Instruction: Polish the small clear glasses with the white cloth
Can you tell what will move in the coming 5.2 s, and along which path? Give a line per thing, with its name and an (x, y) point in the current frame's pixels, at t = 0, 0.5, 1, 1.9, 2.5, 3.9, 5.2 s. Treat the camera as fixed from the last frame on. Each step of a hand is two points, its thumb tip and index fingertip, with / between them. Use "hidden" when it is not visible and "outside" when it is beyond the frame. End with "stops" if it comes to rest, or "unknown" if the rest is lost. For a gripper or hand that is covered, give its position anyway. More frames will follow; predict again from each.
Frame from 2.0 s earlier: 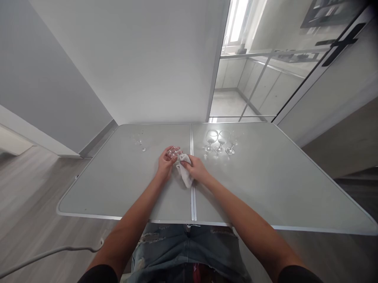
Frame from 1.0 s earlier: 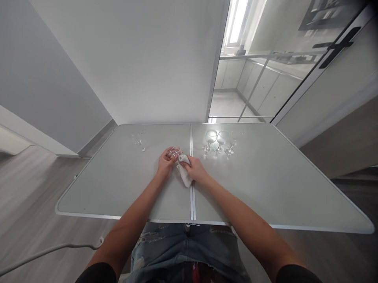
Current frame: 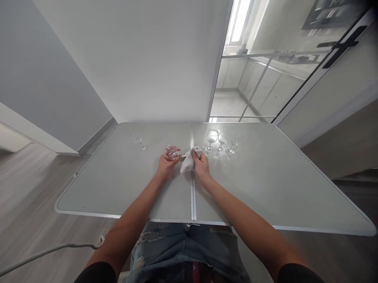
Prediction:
white cloth: (188, 161) (183, 160) (187, 156) (191, 151) stops
small clear stemmed glass: (174, 153) (164, 152) (161, 157) (164, 157) stops
left hand: (179, 159)/(175, 148) (174, 154)/(163, 146) (177, 154)/(172, 155) (179, 156)/(176, 154) stops
right hand: (193, 151)/(190, 155) (188, 156)/(191, 156) (189, 155)/(192, 153) (185, 159)/(187, 153) stops

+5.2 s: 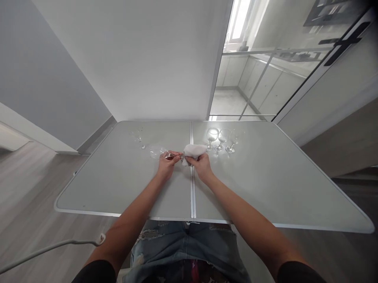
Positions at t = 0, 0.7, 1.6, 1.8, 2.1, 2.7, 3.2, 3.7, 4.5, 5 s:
white cloth: (194, 151) (184, 156) (181, 157) (192, 144) (186, 155) (196, 143) (174, 163) (201, 144) (190, 160) (185, 165)
small clear stemmed glass: (164, 154) (164, 154) (165, 153) (169, 157) (164, 154) (184, 154) (189, 154) (194, 153) stops
left hand: (180, 156)/(177, 155) (180, 157)/(177, 156) (182, 159)/(178, 158) (183, 161)/(180, 159) (179, 155)/(176, 154) (185, 158)/(185, 166) (188, 167)/(190, 165) (190, 166)/(186, 169) (184, 158)/(184, 161) (186, 162)/(188, 157)
right hand: (185, 157)/(187, 155) (185, 160)/(183, 158) (187, 161)/(186, 159) (190, 154)/(191, 154) (183, 158)/(182, 154) (192, 150)/(192, 146) (184, 164)/(177, 160) (203, 142)/(198, 142) (191, 153)/(187, 152) (186, 159)/(187, 156)

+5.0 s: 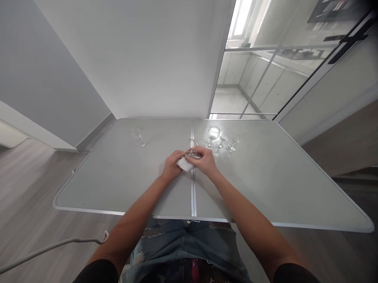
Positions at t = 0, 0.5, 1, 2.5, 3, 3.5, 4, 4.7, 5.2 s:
white cloth: (186, 164) (250, 153) (219, 159) (217, 176) (192, 158) (187, 161) (186, 160) (205, 153) (192, 149)
small clear stemmed glass: (193, 150) (270, 134) (225, 142) (212, 150) (215, 149) stops
small clear stemmed glass: (141, 137) (141, 137) (141, 137) (142, 138) (178, 156) (165, 148) (162, 148) (180, 156) (181, 153)
left hand: (187, 161)/(189, 156) (167, 148)/(166, 147) (145, 144)/(134, 145) (149, 139)/(144, 137) (184, 169)/(189, 159) (176, 152)/(176, 155) (173, 150)/(173, 152) (183, 164)/(183, 154) (185, 158)/(179, 149)
right hand: (187, 157)/(188, 154) (244, 139)/(247, 137) (217, 150)/(218, 148) (210, 168)/(216, 168) (196, 147)/(194, 150) (190, 158)/(191, 154) (191, 156)/(189, 158) (216, 140)/(213, 150) (195, 151)/(189, 147)

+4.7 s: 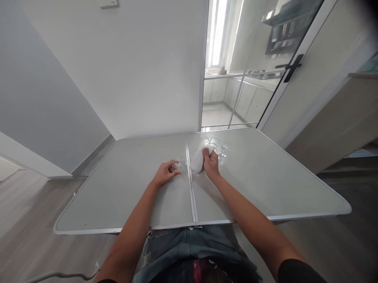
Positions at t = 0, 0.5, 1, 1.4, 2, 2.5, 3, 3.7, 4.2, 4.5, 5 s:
white cloth: (198, 160) (187, 158) (185, 166) (189, 164) (189, 165) (195, 163) (196, 162) (187, 170) (184, 175) stops
left hand: (180, 173)/(179, 165) (181, 169)/(176, 161) (184, 175)/(180, 164) (185, 174)/(180, 164) (183, 175)/(179, 164) (175, 166)/(168, 158) (182, 175)/(178, 163) (179, 172)/(178, 163) (182, 175)/(179, 164) stops
right hand: (205, 149)/(205, 157) (189, 159)/(184, 157) (191, 171)/(187, 162) (191, 167)/(188, 164) (191, 167)/(188, 164) (203, 157)/(200, 155) (200, 154)/(200, 154) (191, 166)/(188, 158) (184, 176)/(184, 157) (191, 176)/(180, 157) (189, 171)/(186, 152)

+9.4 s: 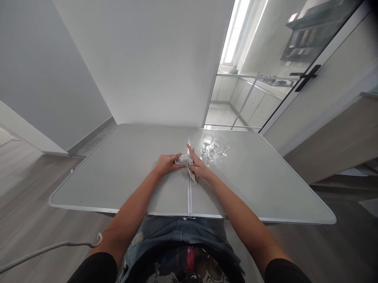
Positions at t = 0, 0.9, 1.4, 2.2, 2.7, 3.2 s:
left hand: (184, 167)/(181, 155) (183, 164)/(179, 153) (181, 165)/(179, 154) (183, 167)/(181, 155) (184, 162)/(183, 163) (181, 153)/(182, 162)
right hand: (191, 167)/(187, 145) (192, 165)/(189, 145) (193, 165)/(185, 149) (195, 165)/(184, 154) (193, 163)/(186, 147) (192, 158)/(187, 146)

